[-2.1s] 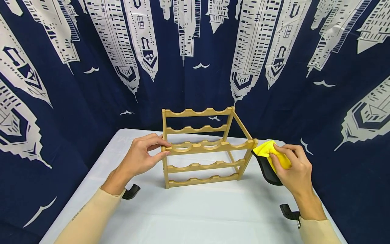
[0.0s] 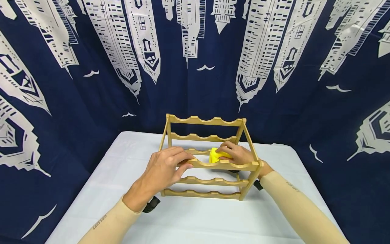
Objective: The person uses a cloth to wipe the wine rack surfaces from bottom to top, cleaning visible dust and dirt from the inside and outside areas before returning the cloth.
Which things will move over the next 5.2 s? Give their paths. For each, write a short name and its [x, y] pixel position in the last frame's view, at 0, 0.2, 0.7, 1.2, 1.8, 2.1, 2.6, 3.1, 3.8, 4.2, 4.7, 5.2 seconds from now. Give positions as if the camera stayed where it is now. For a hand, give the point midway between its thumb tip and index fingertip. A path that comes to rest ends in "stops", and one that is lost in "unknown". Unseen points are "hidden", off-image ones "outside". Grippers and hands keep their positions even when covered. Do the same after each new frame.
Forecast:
yellow and black cloth: [219, 157] [210, 157] [201, 157] [199, 158] [199, 158] [202, 159] [210, 160] [214, 160] [198, 150] [196, 146] [208, 145] [219, 145]
left hand: [197, 163] [198, 163] [197, 162] [197, 164] [197, 165] [197, 164] [192, 164] [171, 162] [168, 162] stops
right hand: [222, 156] [215, 158] [205, 155] [203, 157] [203, 158] [208, 157] [217, 160] [221, 159] [204, 150] [203, 145] [215, 144] [227, 144]

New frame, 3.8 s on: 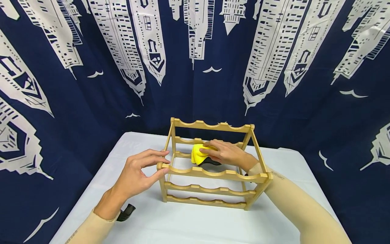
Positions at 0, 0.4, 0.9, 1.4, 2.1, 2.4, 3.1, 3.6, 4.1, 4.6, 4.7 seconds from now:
yellow and black cloth: [203, 155] [201, 150] [213, 149] [225, 150] [212, 140] [203, 134] [213, 133] [225, 136] [226, 151] [247, 163] [255, 163]
right hand: [209, 154] [208, 150] [221, 148] [233, 149] [220, 139] [211, 134] [222, 132] [235, 136] [235, 148] [258, 160] [267, 161]

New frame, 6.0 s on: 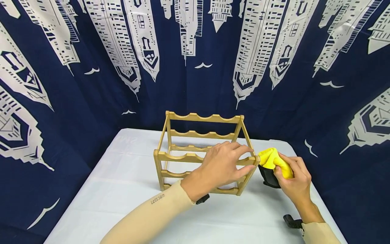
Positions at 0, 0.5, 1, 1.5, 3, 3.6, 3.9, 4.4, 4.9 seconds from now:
wooden wine rack: [204, 153] [204, 154] [198, 152] [192, 148] [189, 148] stops
yellow and black cloth: [272, 165] [273, 166] [271, 168] [262, 169] [220, 180] [208, 181] [206, 188] [206, 202] [209, 204]
left hand: [256, 159] [263, 161] [250, 165] [231, 166] [211, 166] stops
right hand: [283, 161] [284, 163] [284, 164] [275, 164] [229, 173] [214, 176] [212, 184] [211, 199] [212, 199]

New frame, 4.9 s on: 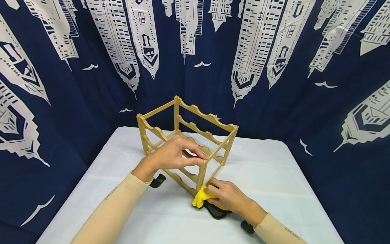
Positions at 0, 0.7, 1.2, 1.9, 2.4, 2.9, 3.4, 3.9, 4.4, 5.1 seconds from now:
wooden wine rack: [186, 145] [187, 145] [187, 145] [187, 145] [192, 146] [200, 147] [205, 149] [210, 148] stops
yellow and black cloth: [208, 201] [214, 177] [217, 176] [241, 172] [248, 171] [243, 176] [229, 183] [206, 185] [185, 181] [188, 197]
left hand: [208, 162] [208, 162] [210, 162] [214, 164] [206, 168] [197, 169] [190, 167] [188, 158] [184, 157] [185, 157]
right hand: [211, 196] [219, 172] [223, 168] [248, 164] [255, 163] [250, 168] [236, 176] [211, 177] [188, 173] [188, 189]

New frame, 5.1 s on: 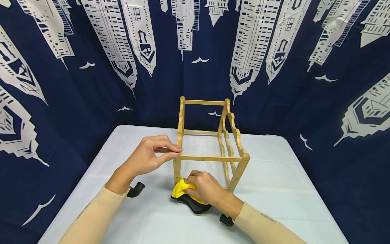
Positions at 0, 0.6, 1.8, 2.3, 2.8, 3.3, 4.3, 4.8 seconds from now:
yellow and black cloth: [188, 195] [201, 195] [210, 191] [188, 195] [194, 182] [190, 164] [237, 167] [203, 166]
right hand: [188, 187] [203, 188] [211, 185] [188, 188] [196, 178] [192, 155] [236, 160] [202, 160]

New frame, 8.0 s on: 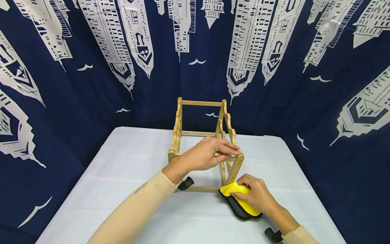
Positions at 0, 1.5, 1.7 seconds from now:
yellow and black cloth: [239, 199] [248, 176] [250, 177]
right hand: [238, 191] [250, 167] [252, 167]

